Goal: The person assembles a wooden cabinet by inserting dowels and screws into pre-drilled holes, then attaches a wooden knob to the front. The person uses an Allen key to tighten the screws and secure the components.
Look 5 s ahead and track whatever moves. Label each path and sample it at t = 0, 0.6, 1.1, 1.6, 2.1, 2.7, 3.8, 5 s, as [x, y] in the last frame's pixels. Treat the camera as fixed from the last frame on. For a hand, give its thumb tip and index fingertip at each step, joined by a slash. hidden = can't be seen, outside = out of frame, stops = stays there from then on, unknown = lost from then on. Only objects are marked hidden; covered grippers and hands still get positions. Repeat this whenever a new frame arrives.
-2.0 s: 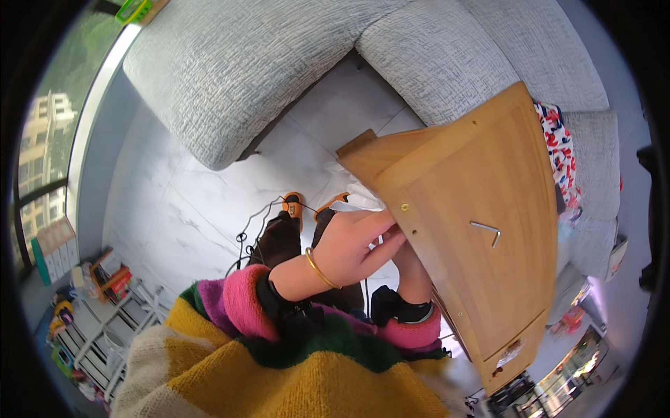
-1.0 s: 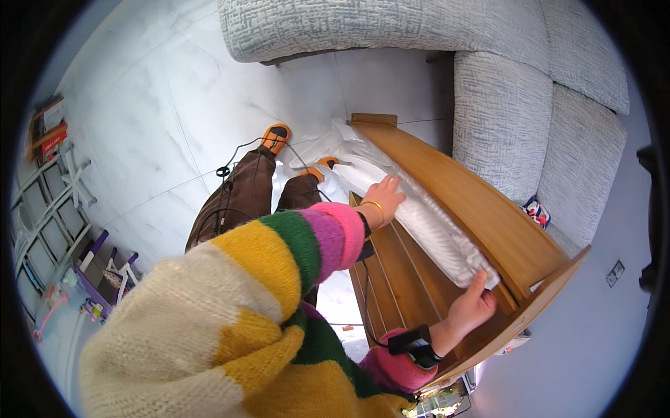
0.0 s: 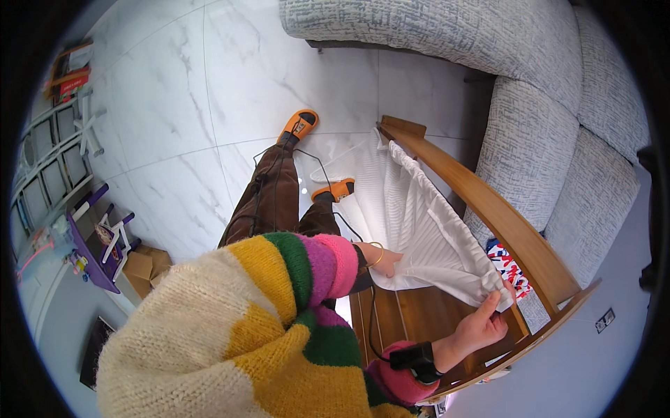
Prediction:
white fabric curtain on a wooden rod: [421, 228] [420, 227] [463, 250] [492, 243] hidden hidden hidden [468, 239]
left hand: [390, 281]/[411, 256] [396, 282]/[411, 258] [447, 256]/[465, 243] [492, 292]/[519, 290] [490, 303]/[517, 288] [499, 322]/[509, 294] [496, 331]/[501, 317] [496, 331]/[497, 313]
right hand: [497, 293]/[501, 282] [500, 290]/[504, 280] [482, 275]/[486, 262] [470, 261]/[487, 256] [434, 253]/[464, 248] [439, 271]/[472, 276] [423, 258]/[420, 257] [416, 259]/[424, 258]

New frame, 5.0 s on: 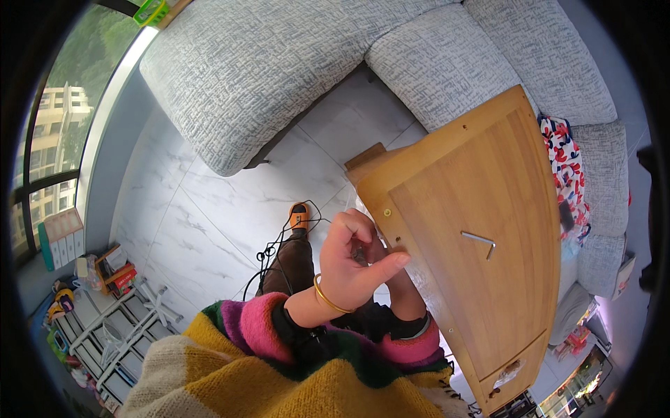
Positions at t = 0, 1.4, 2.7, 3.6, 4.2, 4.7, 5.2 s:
white fabric curtain on a wooden rod: [358, 205] hidden [360, 236] [306, 204] [305, 211] [306, 209] [338, 189]
brass screw: hidden hidden hidden [411, 211] [424, 203] [410, 208] [416, 235]
left hand: [403, 254]/[366, 240] [351, 184]/[343, 177] [374, 206]/[367, 195] [389, 219]/[374, 211] [399, 209]/[384, 203] [397, 218]/[385, 207] [384, 229]/[381, 217]
right hand: [379, 247]/[388, 242] [454, 376]/[462, 364] [498, 303]/[500, 297] [418, 216]/[424, 215] [430, 206]/[435, 202] [418, 212]/[422, 213] [423, 238]/[436, 241]

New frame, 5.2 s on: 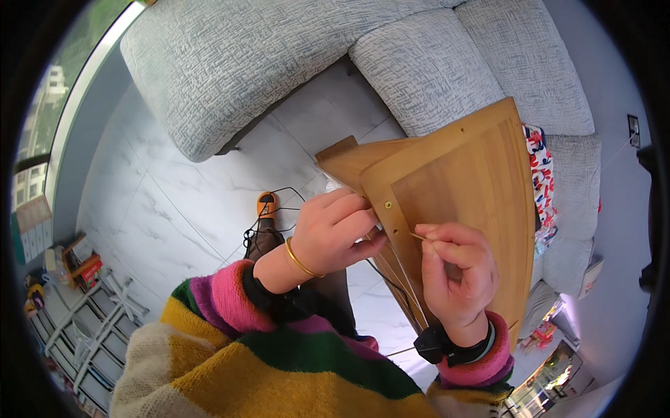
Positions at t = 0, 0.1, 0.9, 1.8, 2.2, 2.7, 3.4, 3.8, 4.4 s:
white fabric curtain on a wooden rod: [333, 186] [341, 186] [344, 189] [325, 199] [320, 216] [362, 250] [355, 257] [361, 262] [351, 251]
silver Allen key: [468, 231] [468, 231] [468, 231] hidden hidden [452, 200] [433, 210] [453, 200] hidden
brass screw: [417, 236] [412, 238] [402, 245] [404, 231] [404, 217] hidden hidden hidden hidden
left hand: [376, 228]/[378, 217] [375, 229]/[376, 219] [376, 235]/[376, 224] [385, 232]/[383, 221] [399, 226]/[404, 211] [393, 199]/[395, 191] [394, 178]/[392, 173] [383, 171]/[383, 167] [401, 180]/[402, 176]
right hand: [422, 239]/[437, 242] [419, 243]/[434, 244] [408, 257]/[419, 253] [410, 240]/[416, 237] [413, 234]/[415, 227] [469, 223]/[476, 214] [449, 213]/[452, 213] [455, 202]/[452, 193] [418, 185]/[420, 182]

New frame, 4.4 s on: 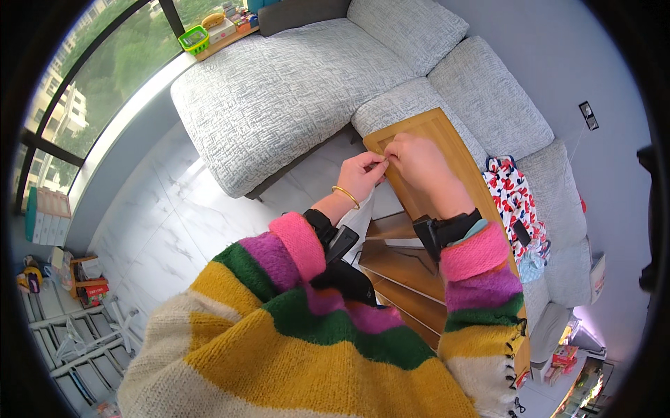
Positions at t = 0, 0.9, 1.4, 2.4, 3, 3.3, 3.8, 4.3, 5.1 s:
white fabric curtain on a wooden rod: [359, 219] [357, 219] [356, 219] [325, 209] stops
silver Allen key: hidden hidden [402, 176] [381, 144] [387, 144] [398, 153] [398, 168] [389, 156] [394, 158]
left hand: [385, 164]/[386, 164] [385, 166]/[385, 165] [384, 164]/[385, 163] [384, 176]/[378, 172] stops
right hand: [392, 156]/[394, 156] [396, 159]/[396, 159] [391, 154]/[390, 151] [384, 156]/[397, 159] [390, 161]/[381, 134] [402, 147]/[398, 134] [413, 187]/[416, 178] [378, 130]/[385, 135] [384, 173]/[391, 172]

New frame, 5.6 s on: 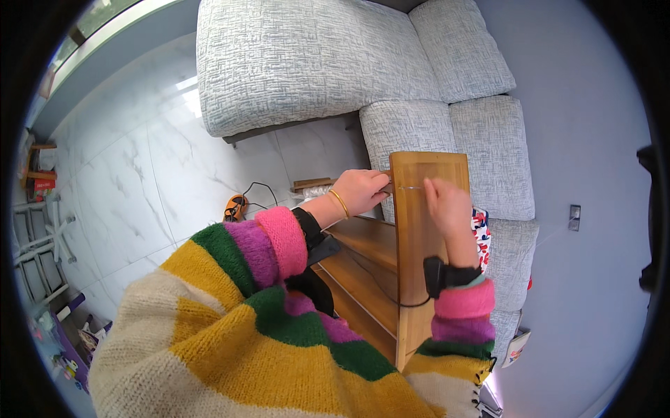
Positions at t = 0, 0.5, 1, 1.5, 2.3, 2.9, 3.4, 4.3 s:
silver Allen key: [411, 188] [411, 193] [410, 199] hidden hidden [413, 190] [401, 205] [411, 184]
right hand: [425, 182]/[434, 191] [388, 170]/[397, 171] [414, 215]/[421, 221] [393, 149]/[406, 154] [383, 190]/[397, 191] [425, 194]/[430, 195] [396, 207]/[413, 204] [414, 187]/[418, 173]

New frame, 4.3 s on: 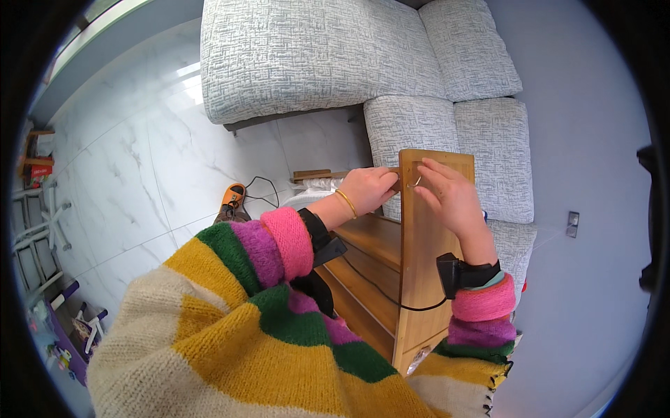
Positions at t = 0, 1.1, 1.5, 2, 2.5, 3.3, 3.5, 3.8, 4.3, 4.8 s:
silver Allen key: [418, 182] [408, 204] [424, 177] [422, 181] [418, 187] [414, 204] [421, 192] [430, 176] [423, 180] [422, 210]
right hand: [421, 186]/[425, 171] [412, 209]/[422, 197] [419, 166]/[418, 193] [426, 189]/[426, 167] [420, 190]/[432, 188] [416, 204]/[429, 197] [411, 191]/[429, 192] [421, 171]/[420, 188] [426, 187]/[429, 167] [417, 191]/[424, 205]

